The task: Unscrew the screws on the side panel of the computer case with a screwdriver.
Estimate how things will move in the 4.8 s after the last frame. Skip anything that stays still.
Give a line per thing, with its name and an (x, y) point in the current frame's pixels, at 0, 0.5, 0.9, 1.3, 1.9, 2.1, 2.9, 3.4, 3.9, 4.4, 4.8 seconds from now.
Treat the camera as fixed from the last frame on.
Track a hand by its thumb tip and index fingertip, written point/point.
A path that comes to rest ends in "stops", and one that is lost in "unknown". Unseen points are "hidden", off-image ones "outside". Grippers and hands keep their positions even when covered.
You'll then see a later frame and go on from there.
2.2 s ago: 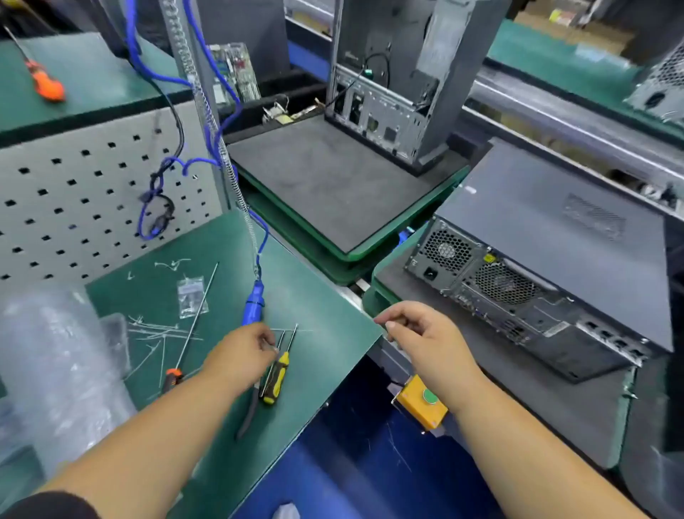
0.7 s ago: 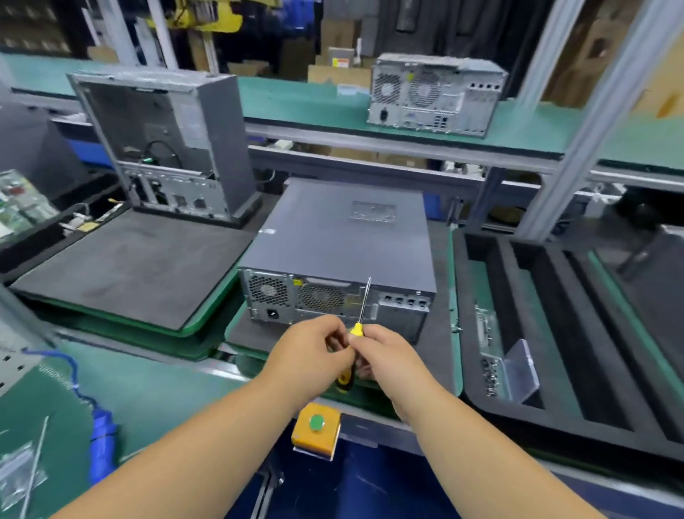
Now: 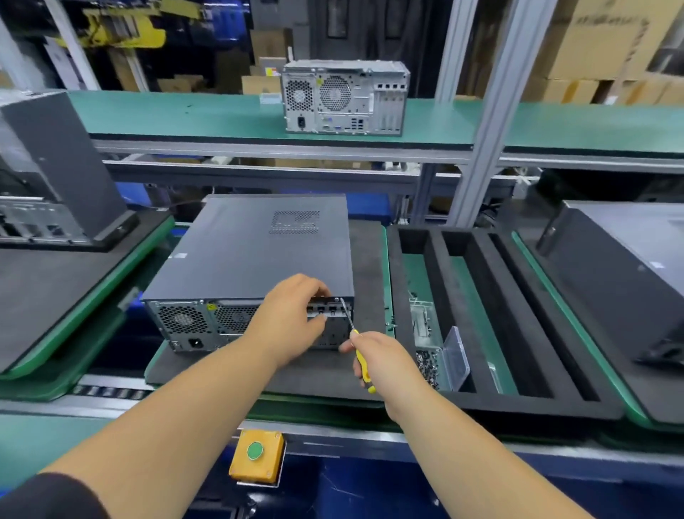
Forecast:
yellow and black screwdriver: (358, 349) (350, 349) (353, 350) (355, 351) (349, 342) (348, 345) (342, 352) (341, 352) (345, 346) (341, 351) (341, 354)
left hand: (322, 315)/(328, 295) (327, 309)/(338, 291) (331, 303)/(336, 293) (333, 302)/(337, 294) (333, 305)/(333, 297) (329, 313)/(329, 303) (329, 311)/(325, 317) (343, 313)/(339, 324) (344, 309)/(341, 319) (334, 312)/(341, 319) (346, 311)/(339, 320)
right hand: (354, 330)/(341, 349) (343, 329)/(329, 344) (344, 328)/(330, 343) (345, 327)/(331, 343) (342, 326)/(325, 338) (347, 330)/(330, 342) (338, 335)/(320, 350) (336, 331)/(320, 352) (325, 337)/(337, 348) (339, 336)/(321, 344) (322, 329)/(328, 339)

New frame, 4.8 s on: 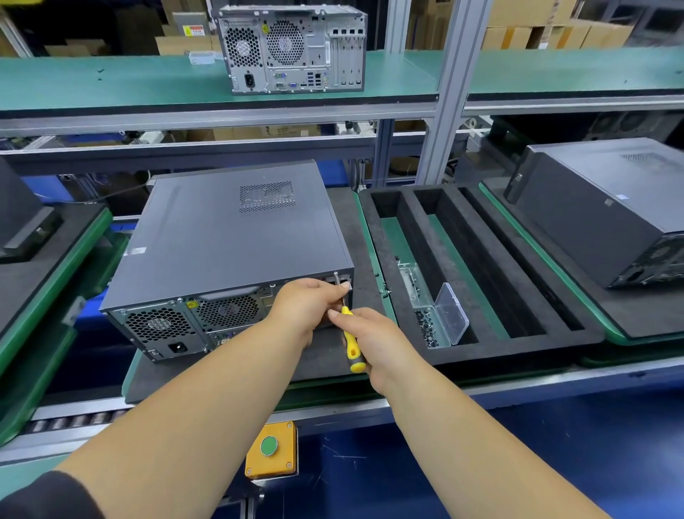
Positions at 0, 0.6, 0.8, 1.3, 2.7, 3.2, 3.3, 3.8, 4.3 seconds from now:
yellow and black screwdriver: (349, 330) (343, 330) (349, 330) (347, 328) (350, 332) (349, 330) (348, 330) (378, 315) (443, 292)
left hand: (349, 283)/(342, 294) (332, 290)/(349, 290) (346, 280)/(344, 292) (336, 289)/(350, 293) (331, 263)/(347, 280) (340, 264)/(349, 278) (342, 268)/(349, 279) (344, 256)/(353, 265) (411, 282)/(422, 298)
right hand: (329, 307)/(334, 316) (335, 314)/(327, 323) (331, 314)/(328, 318) (346, 312)/(327, 323) (333, 315)/(332, 320) (332, 314)/(331, 312) (328, 316)/(328, 310) (369, 311)/(359, 311) (415, 291)/(416, 288)

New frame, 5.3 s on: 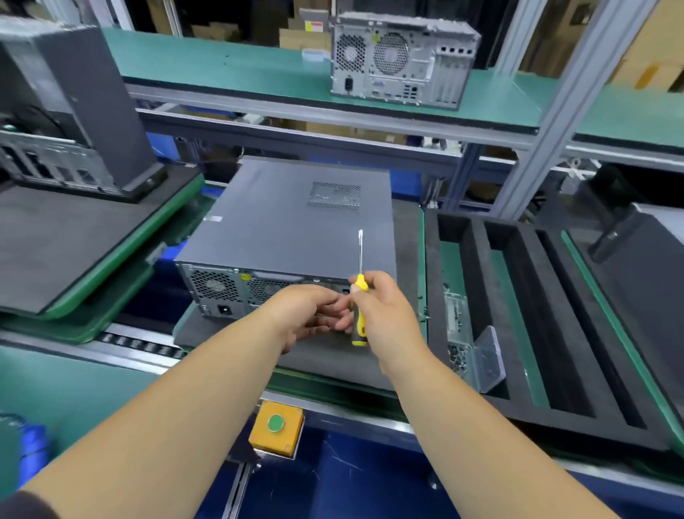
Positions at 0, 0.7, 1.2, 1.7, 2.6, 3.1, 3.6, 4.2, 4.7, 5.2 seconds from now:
yellow and black screwdriver: (361, 288) (232, 315) (228, 315) (219, 316) (207, 320) (207, 319) (204, 318) (207, 314) (204, 316) (217, 319)
left hand: (340, 301)/(344, 308) (230, 274)/(236, 277) (233, 276)/(237, 276) (236, 277)/(236, 285) (235, 277)/(237, 292) (231, 276)/(240, 290) (230, 277)/(236, 290) (236, 275)/(230, 290) (230, 280)/(238, 291) (237, 275)/(237, 291)
right hand: (354, 287)/(348, 283) (225, 306)/(219, 315) (223, 304)/(215, 312) (212, 304)/(209, 305) (204, 310)/(190, 321) (188, 319)/(193, 322) (199, 322)/(186, 327) (180, 318)/(197, 324) (190, 322)/(187, 320) (195, 313)/(196, 320)

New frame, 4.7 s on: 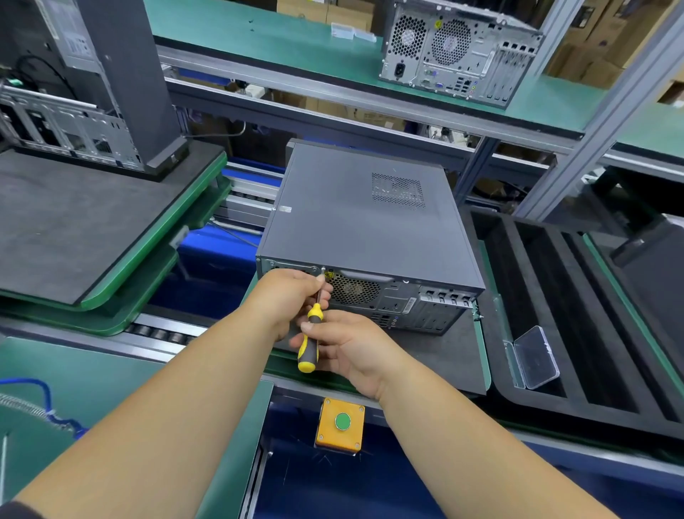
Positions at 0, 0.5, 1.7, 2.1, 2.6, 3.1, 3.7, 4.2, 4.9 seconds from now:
yellow and black screwdriver: (314, 321) (325, 323) (321, 325) (378, 311) (531, 313) (571, 330) (572, 348) (569, 355) (562, 351)
small silver screw: (323, 271) (324, 271) hidden (340, 278) (469, 303) hidden hidden hidden hidden
left hand: (321, 279)/(330, 292) (329, 275)/(331, 292) (326, 269)/(330, 278) (338, 271)/(349, 281) (479, 300)/(492, 315) (530, 309)/(541, 316) (534, 313)/(542, 315) (530, 307)/(542, 310) (450, 255)/(462, 251)
right hand: (301, 327)/(295, 325) (303, 317)/(301, 324) (298, 323)/(302, 331) (367, 321)/(359, 317) (485, 310)/(489, 310) (539, 327)/(543, 325) (561, 345)/(567, 344) (558, 343)/(565, 344) (498, 267)/(495, 256)

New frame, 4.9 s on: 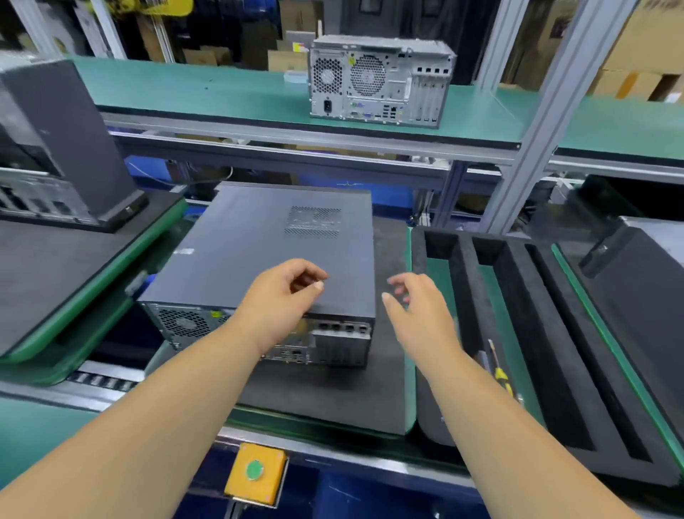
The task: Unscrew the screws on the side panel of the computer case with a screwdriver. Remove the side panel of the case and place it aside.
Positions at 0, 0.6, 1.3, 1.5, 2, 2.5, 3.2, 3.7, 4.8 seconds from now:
gray vented side panel: (278, 244) (276, 245) (276, 246) (276, 246) (276, 246) (275, 250) (274, 251) (273, 252) (260, 211)
left hand: (318, 286)/(327, 280) (247, 319)/(245, 257) (247, 318)/(245, 257) (243, 316)/(244, 258) (241, 313)/(243, 258) (232, 318)/(242, 264) (166, 292)/(149, 275) (179, 304)/(186, 314) (168, 204)/(159, 199)
right hand: (386, 292)/(387, 281) (281, 325)/(288, 259) (282, 322)/(288, 259) (283, 322)/(288, 260) (284, 322)/(289, 261) (282, 322)/(290, 266) (280, 318)/(289, 265) (278, 315)/(287, 264) (317, 250)/(296, 210)

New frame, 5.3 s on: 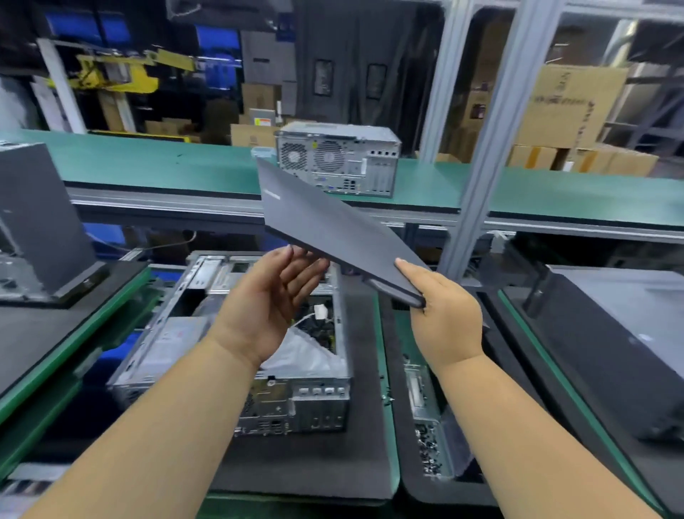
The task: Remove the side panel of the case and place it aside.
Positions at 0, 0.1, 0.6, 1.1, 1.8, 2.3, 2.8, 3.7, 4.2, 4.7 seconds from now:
gray vented side panel: (337, 232) (372, 239) (482, 297) (474, 292) (501, 331) (540, 339) (526, 327) (590, 293) (575, 295) (558, 307)
left hand: (287, 250)/(307, 248) (320, 250)/(339, 256) (439, 256)/(435, 270) (449, 246)/(444, 256) (494, 288)/(498, 299) (540, 302)/(528, 321) (478, 306)/(490, 326) (481, 279)/(485, 275) (478, 280)/(483, 275) (473, 289)/(477, 282)
right hand: (426, 305)/(405, 262) (458, 316)/(439, 272) (557, 365)/(537, 326) (501, 360)/(510, 334) (516, 409)/(500, 368) (550, 304)/(526, 316) (559, 312)/(560, 322) (631, 259)/(650, 274) (613, 263)/(614, 272) (588, 285)/(586, 288)

